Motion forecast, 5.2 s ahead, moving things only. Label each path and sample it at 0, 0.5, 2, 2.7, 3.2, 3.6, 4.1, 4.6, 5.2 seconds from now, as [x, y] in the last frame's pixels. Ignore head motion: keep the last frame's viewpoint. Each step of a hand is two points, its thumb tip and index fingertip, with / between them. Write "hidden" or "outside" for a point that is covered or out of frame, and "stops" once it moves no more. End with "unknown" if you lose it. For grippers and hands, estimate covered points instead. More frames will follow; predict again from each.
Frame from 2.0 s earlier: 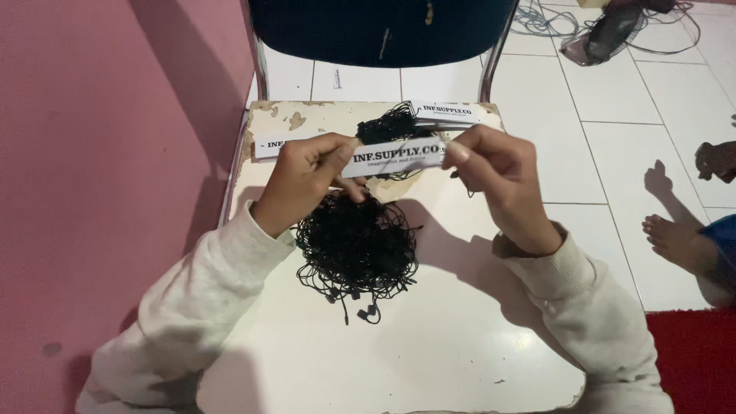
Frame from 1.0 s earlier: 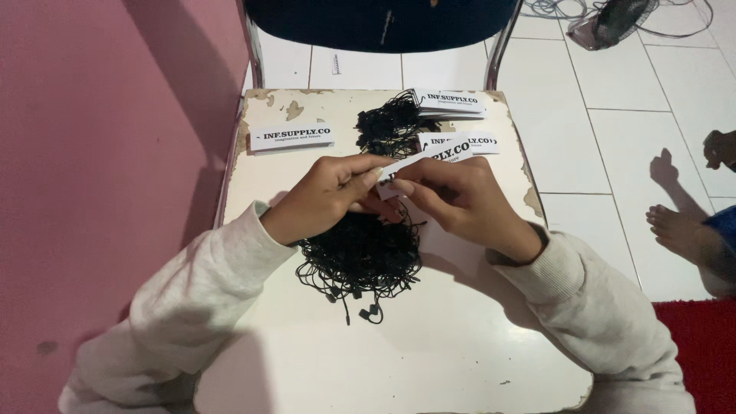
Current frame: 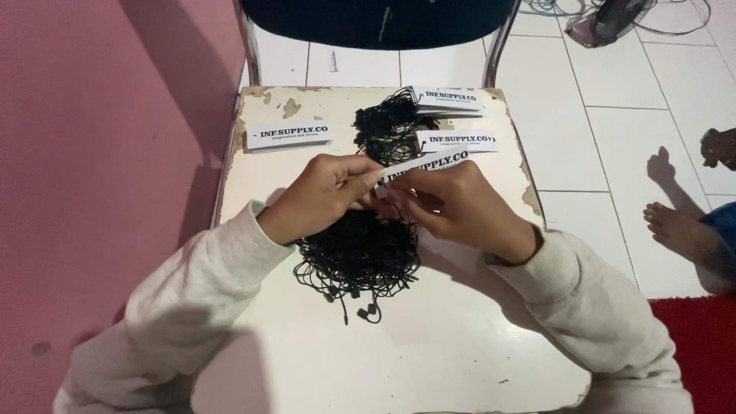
white INF.SUPPLY.CO hang tag: [422, 170] [409, 192] [391, 226] [392, 213] [392, 215] [407, 184] [447, 162] [455, 142] [454, 140]
black tag string: [388, 192] [389, 196] [401, 205] [388, 204] [404, 203] [426, 167] [384, 96] [371, 89] [393, 142]
left hand: [376, 176]/[395, 175] [378, 181]/[380, 187] [404, 208]/[392, 211] [384, 175]/[377, 186] [397, 197]/[388, 207] [434, 151]/[433, 179] [354, 50]/[373, 71] [359, 68]/[362, 83] [373, 139]/[361, 143]
right hand: [399, 196]/[390, 195] [412, 176]/[396, 164] [425, 186]/[401, 179] [435, 203]/[423, 196] [418, 185]/[420, 181] [422, 160]/[413, 134] [429, 157]/[418, 116] [458, 138]/[439, 129] [446, 153]/[447, 130]

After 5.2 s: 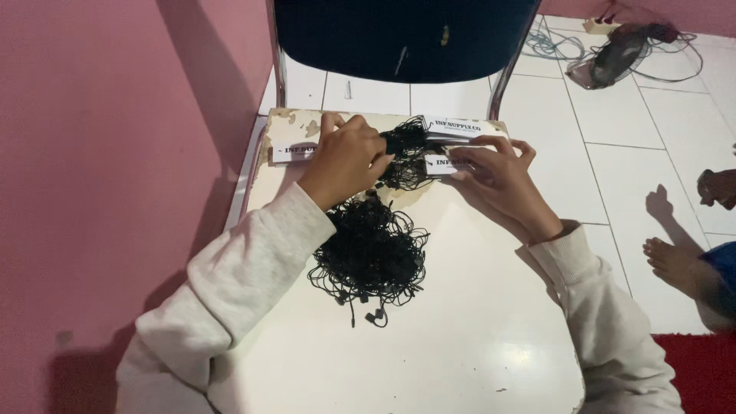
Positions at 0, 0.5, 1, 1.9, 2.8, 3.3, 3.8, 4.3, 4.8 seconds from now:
white INF.SUPPLY.CO hang tag: [304, 151] [304, 151] [314, 147] [334, 42] [305, 57] [434, 165] [395, 278] [399, 267] [448, 195]
black tag string: hidden hidden hidden hidden hidden hidden [423, 209] [476, 181] [407, 189]
tangled pile of black strings: [368, 253] [368, 253] [368, 253] [368, 253] [368, 253] [383, 252] [375, 253] [369, 263] [357, 271]
left hand: [386, 160]/[376, 163] [324, 163]/[325, 137] [315, 165]/[314, 132] [368, 133]/[379, 127] [358, 140]/[360, 145] [403, 209]/[409, 210] [370, 289]/[371, 290] [372, 280]/[372, 286] [420, 227]/[407, 239]
right hand: [452, 176]/[454, 156] [467, 172]/[466, 144] [468, 172]/[467, 148] [418, 260]/[412, 261] [371, 290]/[362, 286] [490, 140]/[496, 141] [445, 199]/[430, 215] [478, 167]/[459, 183] [413, 178]/[401, 173]

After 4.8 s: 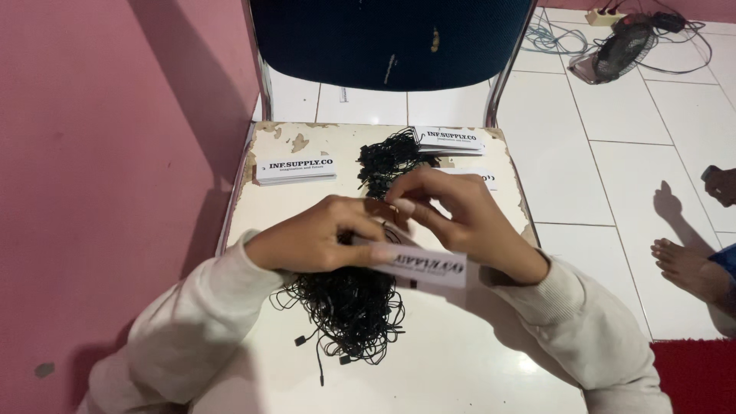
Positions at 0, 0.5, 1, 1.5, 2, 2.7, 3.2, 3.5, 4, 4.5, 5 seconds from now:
white INF.SUPPLY.CO hang tag: [412, 263] [427, 211] [391, 138] [394, 153] [393, 153] [408, 181] [423, 169] [447, 155] [449, 173] stops
black tag string: [391, 214] [404, 194] [423, 184] [392, 189] [401, 205] [382, 212] [396, 206] [404, 199] [397, 178] hidden hidden
left hand: [404, 258]/[393, 266] [403, 215]/[406, 227] [375, 152]/[389, 171] [393, 171]/[406, 176] [389, 172]/[402, 174] [391, 192]/[399, 174] [395, 240]/[408, 235] [395, 244]/[400, 247] [370, 179]/[365, 181] [316, 168]/[317, 148] [311, 175]/[309, 161]
right hand: [397, 202]/[384, 197] [399, 192]/[376, 182] [426, 170]/[411, 175] [395, 194]/[383, 204] [391, 200]/[384, 212] [428, 177]/[417, 159] [424, 172]/[443, 151] [450, 161]/[465, 135] [462, 188]/[460, 165] [455, 196]/[458, 162] [455, 195]/[458, 167]

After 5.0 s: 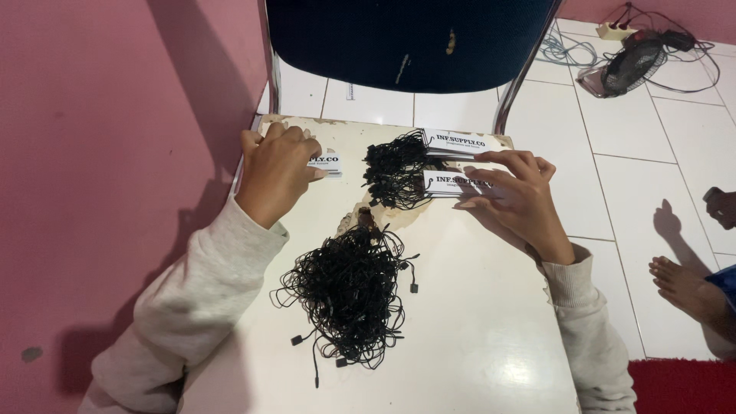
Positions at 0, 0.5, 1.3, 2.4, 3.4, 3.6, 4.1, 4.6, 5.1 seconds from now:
white INF.SUPPLY.CO hang tag: [307, 163] [307, 165] [309, 164] [408, 207] [450, 344] [429, 272] [396, 141] [418, 182] [415, 176]
black tag string: hidden hidden hidden hidden [438, 261] [412, 207] [434, 179] [398, 197] [391, 211]
left hand: [318, 173]/[317, 159] [318, 173]/[313, 162] [311, 168]/[312, 160] [375, 206]/[369, 201] [403, 289]/[392, 301] [389, 253]/[382, 269] [370, 168]/[383, 173] [386, 199]/[401, 197] [388, 196]/[402, 193]
right hand: [464, 203]/[468, 175] [465, 204]/[469, 177] [464, 204]/[470, 178] [425, 213]/[435, 172] [508, 213]/[507, 191] [425, 193]/[415, 162] [441, 172]/[423, 186] [402, 196]/[387, 212] [395, 212]/[391, 226]

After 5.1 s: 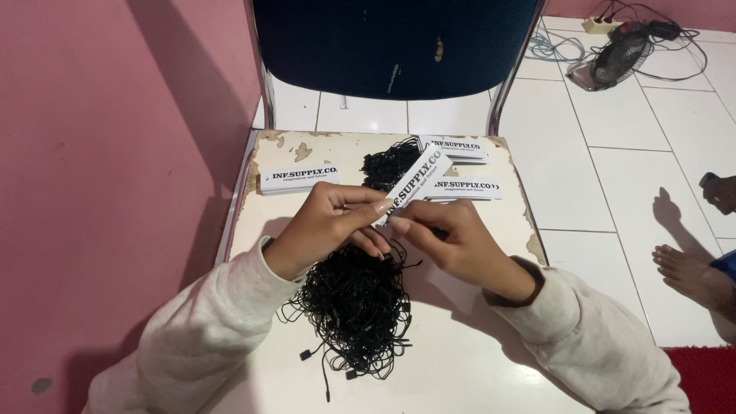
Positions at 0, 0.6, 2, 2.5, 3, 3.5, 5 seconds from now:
white INF.SUPPLY.CO hang tag: [412, 187] [423, 203] [457, 186] stops
white INF.SUPPLY.CO hang tag: [299, 177] [299, 177] [299, 177] [299, 177] [302, 178] [368, 205] [387, 218]
black tag string: [391, 222] [389, 220] [403, 190] hidden hidden hidden hidden
left hand: [387, 207]/[401, 203] [392, 215]/[395, 205] [383, 196]/[375, 193] [312, 193]/[314, 159] [307, 190]/[302, 175] [371, 221]/[364, 194] [356, 201]/[352, 214]
right hand: [395, 223]/[392, 237] [437, 205]/[404, 195] [468, 195]/[457, 181] [462, 201]/[458, 180] [464, 197]/[460, 182] [440, 230]/[445, 157] [401, 313]/[406, 310]

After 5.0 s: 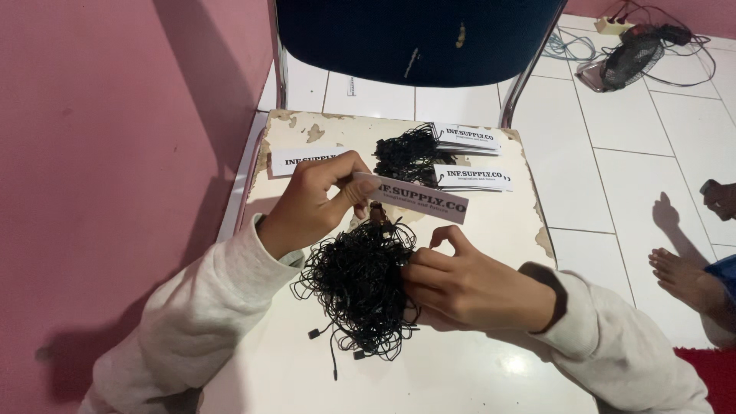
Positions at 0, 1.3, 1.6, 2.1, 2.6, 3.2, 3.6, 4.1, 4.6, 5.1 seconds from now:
white INF.SUPPLY.CO hang tag: [412, 198] [470, 286] [455, 226] [449, 193] [445, 200] [444, 202] [447, 195] [451, 189] [463, 198] [500, 171]
black tag string: hidden [438, 239] [438, 208] [433, 216] [415, 214] [413, 212] [409, 216] [398, 213] [424, 218] [437, 190]
left hand: [377, 181]/[371, 195] [421, 257]/[409, 268] [401, 212]/[406, 232] [412, 207]/[421, 206] [410, 215]/[424, 217] [406, 209]/[421, 216] [407, 205]/[419, 221] [403, 199]/[398, 208] [415, 245]/[417, 254] [407, 212]/[408, 223]
right hand: [414, 297]/[419, 294] [464, 207]/[451, 199] [444, 226]/[434, 230] [441, 207]/[430, 227] [426, 211]/[408, 208] [427, 215]/[414, 205] [426, 223]/[415, 207] [452, 213]/[461, 186] [445, 208]/[458, 172] [486, 202]/[493, 159]

